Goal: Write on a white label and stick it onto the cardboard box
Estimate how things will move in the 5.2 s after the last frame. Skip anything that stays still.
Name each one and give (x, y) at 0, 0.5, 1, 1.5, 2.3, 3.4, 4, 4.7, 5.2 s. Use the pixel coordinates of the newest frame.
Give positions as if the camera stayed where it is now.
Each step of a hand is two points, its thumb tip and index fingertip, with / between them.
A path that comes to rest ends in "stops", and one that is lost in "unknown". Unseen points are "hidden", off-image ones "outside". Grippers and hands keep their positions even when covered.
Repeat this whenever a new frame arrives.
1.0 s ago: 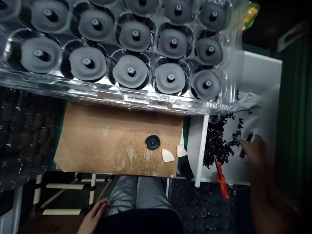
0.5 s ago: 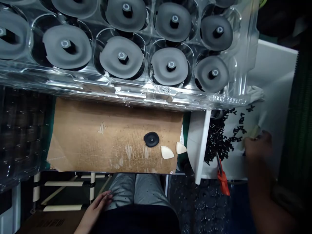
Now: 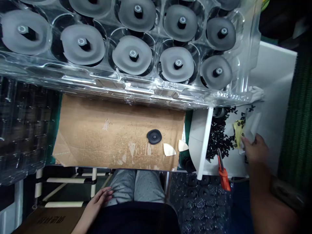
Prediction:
white label sheet: (255, 125) (223, 142) (250, 199) hidden hidden hidden hidden hidden hidden
left hand: (108, 191)/(110, 189) (109, 192)/(111, 190) (94, 203)/(102, 192) unknown
right hand: (245, 135)/(252, 134) (231, 159)/(229, 147) (219, 217)/(218, 208) unknown

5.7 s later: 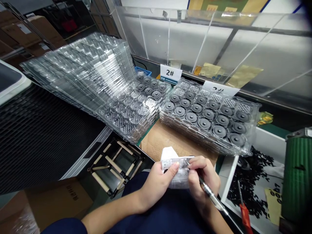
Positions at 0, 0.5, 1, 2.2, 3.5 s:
white label sheet: (176, 170) (177, 171) (181, 167) (182, 171) (197, 175)
black and clear pen: (210, 193) (214, 196) outside (209, 160) (209, 162)
left hand: (180, 164)/(183, 163) (180, 165)/(183, 162) (181, 158)/(181, 156) (179, 161)/(179, 156) (195, 181)/(201, 180)
right hand: (192, 169)/(192, 172) (198, 173)/(198, 173) (245, 225)/(238, 214) (204, 161)/(205, 160) (196, 184)/(189, 179)

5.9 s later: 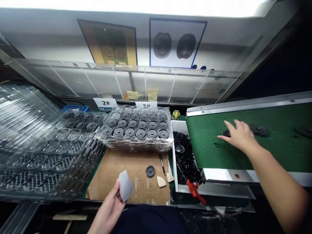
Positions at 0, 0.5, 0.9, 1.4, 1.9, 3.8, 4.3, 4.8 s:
white printed label: (125, 185) (94, 210) (94, 214) outside outside hidden hidden hidden
black plastic disc: (228, 135) (186, 147) (159, 154) (133, 162) hidden hidden hidden hidden
left hand: (123, 183)/(123, 177) (90, 209)/(92, 203) (90, 210)/(94, 204) outside outside unknown

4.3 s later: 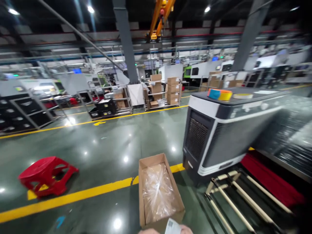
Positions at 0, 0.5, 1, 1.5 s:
white printed label: outside outside (179, 230) (177, 224)
open cardboard box: (159, 192) (159, 192) (158, 184) (159, 184)

